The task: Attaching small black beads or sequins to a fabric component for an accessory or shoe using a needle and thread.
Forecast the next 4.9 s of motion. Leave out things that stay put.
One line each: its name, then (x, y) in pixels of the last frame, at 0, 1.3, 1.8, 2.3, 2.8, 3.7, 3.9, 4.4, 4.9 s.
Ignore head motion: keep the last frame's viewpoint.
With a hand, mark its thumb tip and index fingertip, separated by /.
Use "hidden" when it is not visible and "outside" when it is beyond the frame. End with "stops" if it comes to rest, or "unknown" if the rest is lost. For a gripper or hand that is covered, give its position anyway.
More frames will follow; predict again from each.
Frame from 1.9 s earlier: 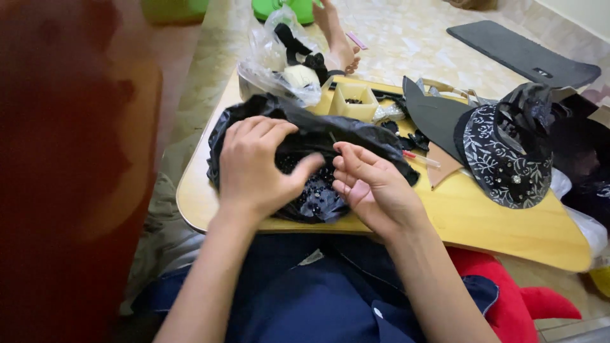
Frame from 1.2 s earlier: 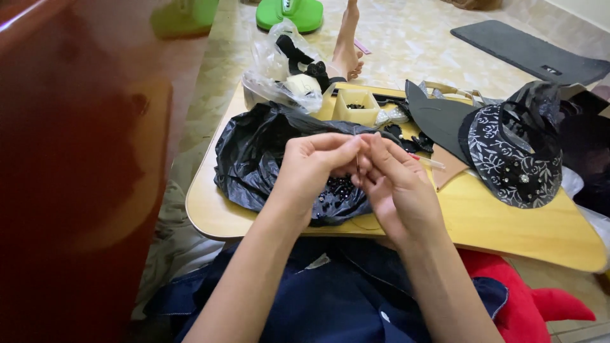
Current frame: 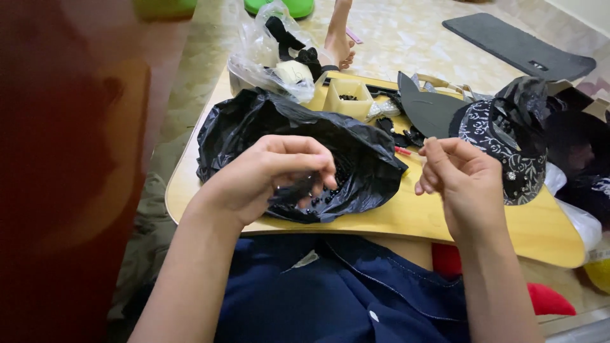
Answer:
black beaded fabric flower: (294, 190) (312, 162) (316, 169) (319, 133) (323, 132) (321, 145) (309, 143) (311, 148) (325, 134)
sewing needle with thread: (424, 142) (322, 149) hidden hidden hidden hidden hidden hidden hidden
left hand: (320, 160)/(327, 170) (324, 181)/(326, 174) (303, 132)/(322, 165) (315, 126)/(320, 149) (319, 133)/(331, 147) (329, 158)/(329, 158) (314, 155)/(315, 154) (315, 158)/(313, 158) (325, 153)/(327, 144)
right hand: (429, 144)/(423, 154) (325, 149)/(320, 153) (312, 166)/(315, 166) (347, 152)/(333, 139) (345, 150)/(337, 126) (348, 146)/(349, 124) (347, 171)/(348, 175) (346, 159)/(341, 167) (348, 154)/(344, 161)

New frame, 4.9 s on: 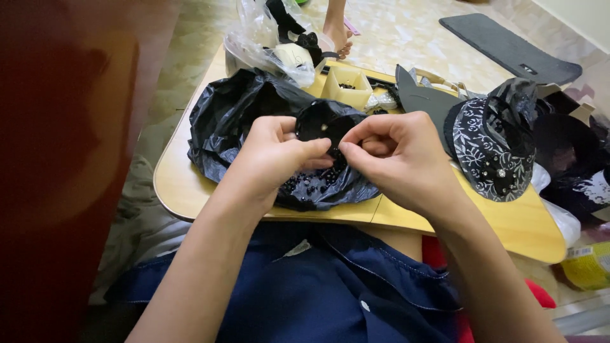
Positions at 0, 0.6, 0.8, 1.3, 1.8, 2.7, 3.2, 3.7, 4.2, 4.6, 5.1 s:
black beaded fabric flower: (324, 129) (330, 126) (334, 123) (331, 123) (331, 124) (316, 131) (264, 123) (254, 124) (255, 124) (270, 124) (281, 126)
sewing needle with thread: hidden hidden hidden hidden hidden (348, 137) (383, 143) (408, 135) (379, 138) (351, 141) (311, 145)
left hand: (323, 149)/(325, 139) (328, 148)/(332, 143) (336, 147)/(334, 142) (337, 151)/(332, 143) (338, 152)/(331, 146) (323, 156)/(316, 149) (273, 145)/(263, 139) (262, 146)/(254, 141) (262, 147)/(258, 140) (282, 148)/(273, 139) (298, 143)/(286, 140)
right hand: (348, 150)/(343, 158) (352, 150)/(350, 154) (356, 154)/(353, 153) (364, 140)/(369, 121) (355, 145)/(367, 119) (354, 144)/(359, 140) (387, 145)/(382, 155) (418, 140)/(417, 146) (460, 115)/(438, 122) (398, 124)/(390, 134) (321, 157)/(319, 162)

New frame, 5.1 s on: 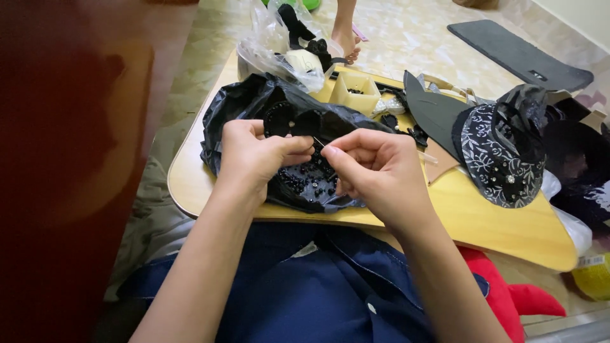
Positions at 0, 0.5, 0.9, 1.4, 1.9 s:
black beaded fabric flower: (291, 125) (300, 128) (311, 131) (314, 131) (317, 130)
sewing needle with thread: (320, 144) (332, 149) (339, 147) stops
left hand: (307, 142)/(296, 139) (313, 146)/(300, 143) (324, 151)/(315, 146) (325, 151)/(320, 144) (326, 150)/(321, 143)
right hand: (330, 156)/(328, 160) (340, 158)/(338, 165) (347, 153)/(347, 162) stops

